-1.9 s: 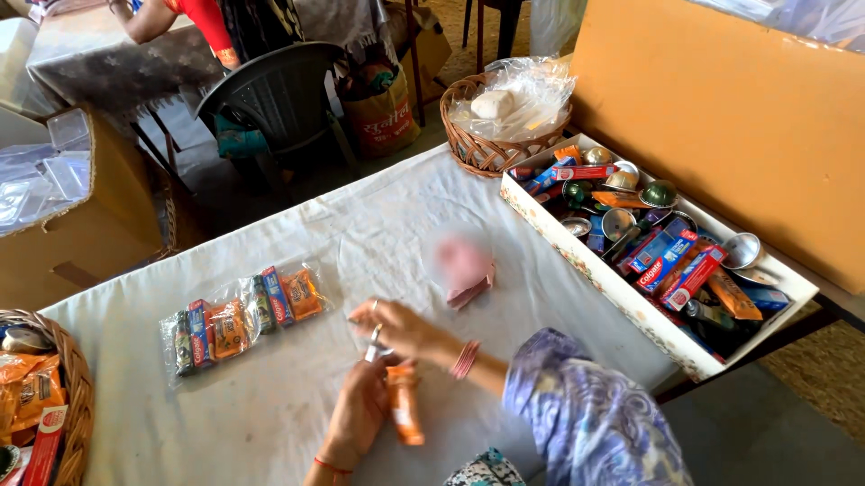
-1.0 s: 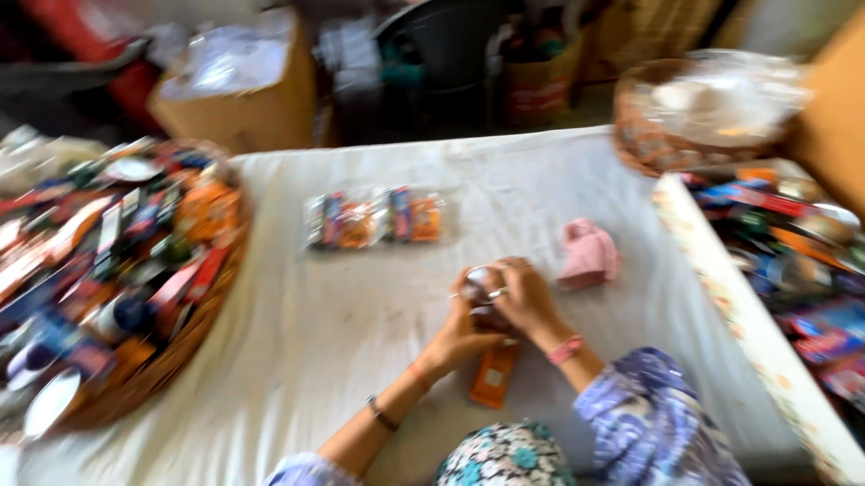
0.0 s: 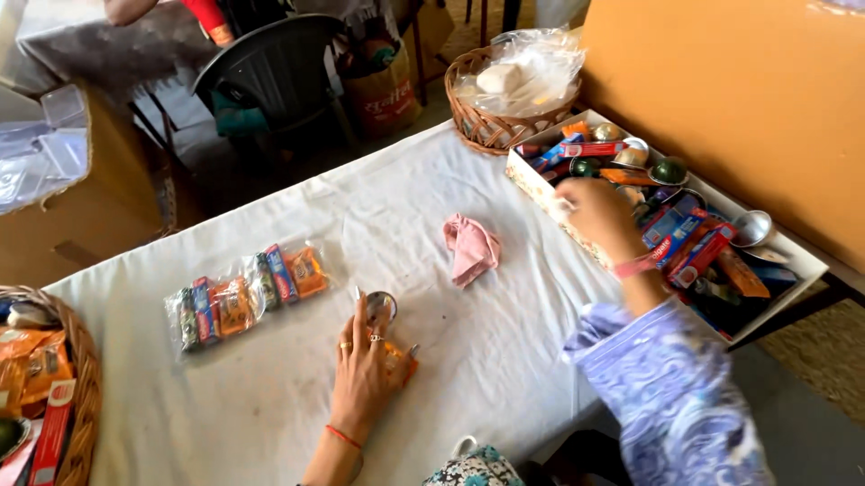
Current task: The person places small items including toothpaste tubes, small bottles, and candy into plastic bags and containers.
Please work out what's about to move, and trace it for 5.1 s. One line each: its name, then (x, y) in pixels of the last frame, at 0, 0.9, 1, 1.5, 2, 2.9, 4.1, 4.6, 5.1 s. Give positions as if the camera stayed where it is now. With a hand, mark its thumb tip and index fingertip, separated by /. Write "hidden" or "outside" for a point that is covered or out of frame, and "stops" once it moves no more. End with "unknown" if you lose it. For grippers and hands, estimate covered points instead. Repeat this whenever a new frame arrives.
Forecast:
orange candy packet: (397, 362) (396, 365) (396, 363) (383, 364) (369, 356) (348, 339) (632, 206) stops
small foil capsule cup: (380, 306) (380, 306) (380, 306) (380, 306) (371, 300) (291, 351) stops
small dark green bottle: hidden (645, 224) (642, 203) (413, 290) (412, 286) (409, 278) (409, 278) hidden hidden
blue and red Colgate toothpaste box: (674, 239) (674, 239) (674, 239) (674, 239) (674, 239) (674, 239) (633, 177) (365, 320) (381, 307)
left hand: (411, 355)/(383, 308) (413, 352)/(345, 304) (407, 344)/(340, 306) (418, 364)/(349, 308) (401, 353)/(348, 311) (376, 340)/(339, 329) (398, 342)/(357, 301) (375, 334)/(348, 305) (393, 315)/(369, 298)
right hand: (564, 211)/(556, 198) (641, 235)/(628, 223) (644, 220)/(634, 207) (410, 274)/(400, 258) (394, 323)/(361, 297) (357, 360)/(345, 333) (618, 180)/(632, 158) (372, 295)/(365, 275) (403, 301)/(379, 280)

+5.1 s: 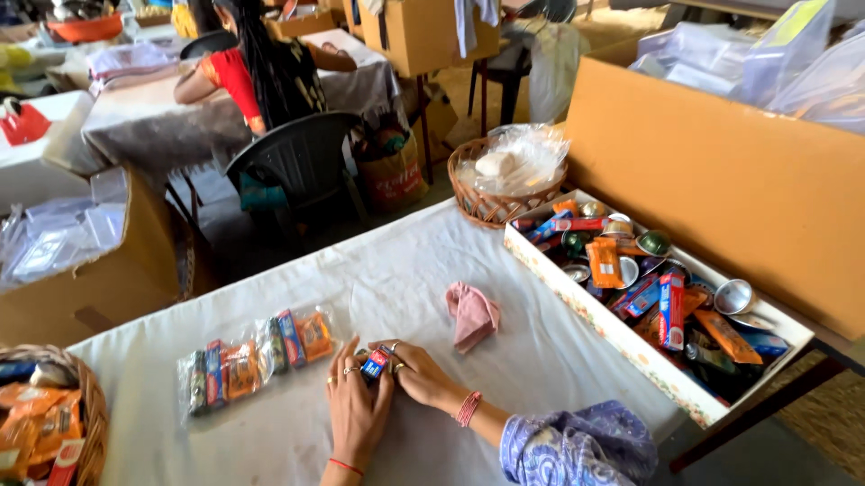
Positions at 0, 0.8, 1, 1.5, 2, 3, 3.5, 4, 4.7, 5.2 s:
small dark green bottle: hidden (381, 369) (382, 372) (378, 388) (359, 390) (318, 396) stops
blue and red Colgate toothpaste box: (374, 366) (332, 369) (308, 377) (340, 374) (368, 365) (362, 366) (378, 367) (377, 369) (374, 365) (383, 376)
pink cloth: (472, 315) (472, 315) (472, 315) (472, 315) (460, 299) (345, 371) (347, 361) (371, 348) (353, 376) (401, 363)
left hand: (386, 372)/(363, 356) (348, 385)/(325, 374) (327, 391)/(292, 385) (358, 380)/(338, 373) (360, 381)/(353, 375) (348, 373)/(377, 356) (345, 381)/(380, 361) (376, 370)/(391, 365) (341, 380)/(379, 363) (370, 374)/(380, 358)
right hand: (396, 361)/(374, 340) (388, 389)/(386, 353) (412, 337)/(417, 312) (387, 371)/(386, 356) (470, 317)/(464, 301) (380, 400)/(362, 384) (381, 392)/(356, 372) (405, 369)/(390, 330) (383, 417)/(353, 399) (418, 347)/(404, 326)

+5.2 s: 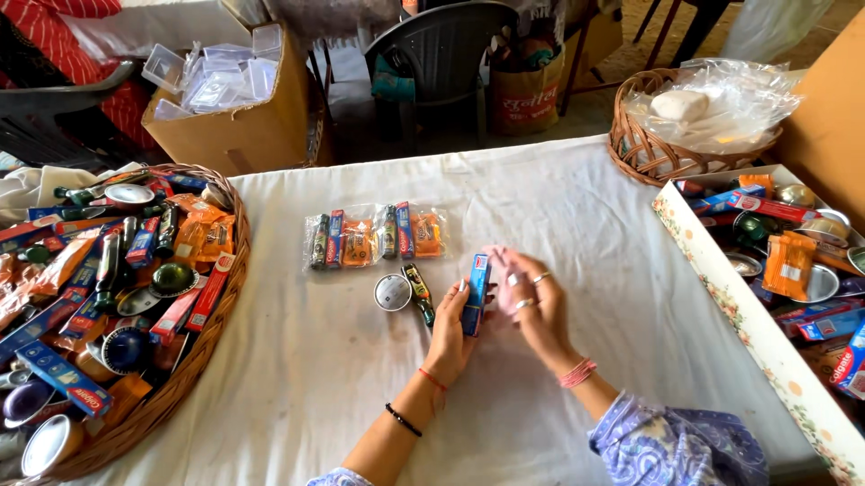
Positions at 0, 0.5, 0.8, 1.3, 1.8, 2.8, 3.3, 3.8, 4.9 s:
blue and red Colgate toothpaste box: (474, 294) (477, 313) (459, 311) (456, 282) (466, 282) (465, 289) (456, 284) (473, 292) (456, 291)
pink cloth: (507, 286) (494, 252) (470, 273) (469, 286) (468, 293) (516, 278) (469, 302) (485, 279) (472, 320)
left hand: (464, 287)/(476, 277) (476, 300)/(487, 283) (449, 292)/(472, 281) (446, 289)/(469, 280) (454, 288)/(467, 279) (451, 283)/(474, 275) (448, 284)/(480, 274) (460, 283)/(480, 277) (442, 280)/(465, 266)
right hand: (524, 277)/(515, 252) (498, 292)/(486, 257) (474, 316)/(454, 286) (467, 326)/(454, 295) (476, 325)/(457, 309) (538, 270)/(524, 241) (479, 328)/(466, 313) (498, 278)/(486, 261) (491, 337)/(476, 326)

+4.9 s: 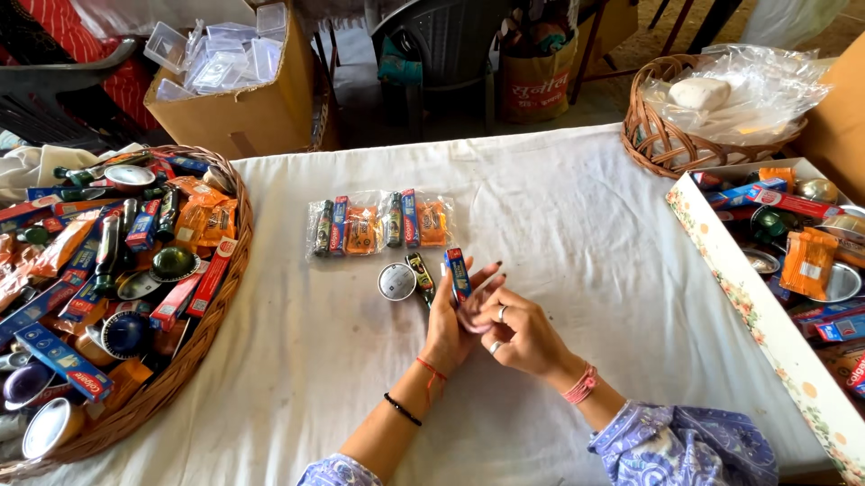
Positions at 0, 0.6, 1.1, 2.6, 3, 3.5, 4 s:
blue and red Colgate toothpaste box: (459, 281) (464, 277) (466, 275) (462, 282) (489, 309) (475, 281) (465, 280)
pink cloth: (476, 311) (475, 305) (467, 275) (513, 266) (501, 265) (486, 263) (494, 289)
left hand: (445, 270)/(469, 255) (454, 270)/(476, 257) (458, 276)/(472, 266) (450, 275)/(473, 266) (490, 287)/(499, 308) (470, 281)/(483, 265) (451, 268)/(467, 264)
right hand: (495, 328)/(480, 316) (487, 323)/(473, 310) (493, 298)/(472, 267) (533, 268)/(522, 258) (512, 267)/(503, 254) (501, 287)/(484, 251) (507, 288)/(493, 285)

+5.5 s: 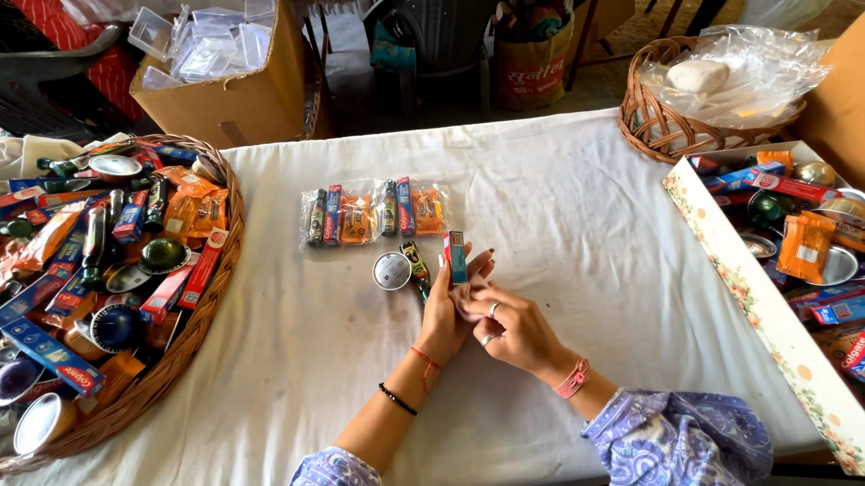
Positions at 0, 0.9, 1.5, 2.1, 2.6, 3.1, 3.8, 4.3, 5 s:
blue and red Colgate toothpaste box: (457, 266) (493, 288) (455, 278) (447, 266) (456, 275) (458, 274) (449, 260) (453, 260) (470, 280)
pink cloth: (469, 297) (531, 253) (492, 320) (472, 285) (473, 265) (497, 251) (475, 274) (477, 277) (513, 250)
left hand: (440, 258)/(468, 244) (502, 284)/(513, 281) (441, 264)/(465, 256) (443, 261)/(484, 261) (438, 254)/(470, 249) (445, 259)/(467, 252) (442, 257)/(479, 254) (446, 256)/(485, 259) (457, 261)/(479, 250)
right hand: (483, 316)/(466, 304) (552, 237)/(539, 235) (497, 319)/(484, 324) (485, 314)/(468, 304) (480, 292)/(466, 258) (505, 271)/(505, 235) (467, 305)/(462, 284) (472, 307)/(462, 283) (522, 267)/(519, 233)

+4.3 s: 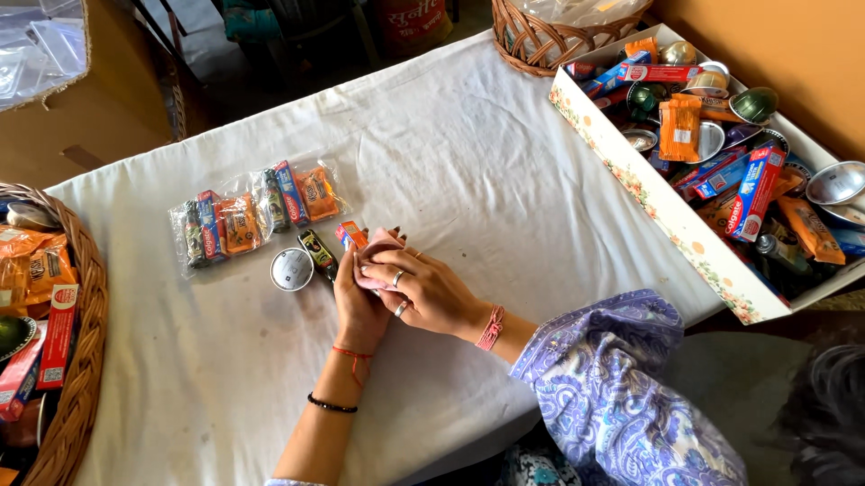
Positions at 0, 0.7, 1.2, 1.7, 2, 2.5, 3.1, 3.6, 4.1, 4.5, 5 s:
small dark green bottle: (319, 257) (319, 257) (319, 257) (319, 257) (319, 257) (319, 257) (319, 257) (319, 257) (319, 257) (319, 257) (351, 241)
blue and red Colgate toothpaste box: (355, 244) (379, 260) (362, 250) (372, 241) (378, 235) (364, 260) (346, 245) (365, 245) (373, 254) (451, 173) (446, 196)
pink cloth: (378, 258) (402, 222) (385, 271) (360, 235) (383, 218) (390, 246) (370, 285) (389, 266) (402, 259) (471, 175) (462, 178)
left hand: (346, 243)/(390, 234) (359, 245)/(381, 226) (351, 249)/(378, 234) (350, 243)/(372, 219) (383, 254)/(399, 234) (340, 249)/(367, 235) (339, 251)/(353, 224) (365, 257)/(364, 224) (386, 262)/(356, 239) (387, 264)/(366, 232) (351, 265)/(329, 218)
right hand: (382, 291)/(362, 270) (417, 237)/(401, 203) (401, 283)/(383, 269) (367, 294)/(362, 236) (386, 257)/(392, 201) (406, 256)/(384, 220) (384, 295)/(362, 271) (394, 254)/(388, 251) (412, 234)/(384, 237) (482, 183)/(488, 165) (468, 198)/(470, 178)

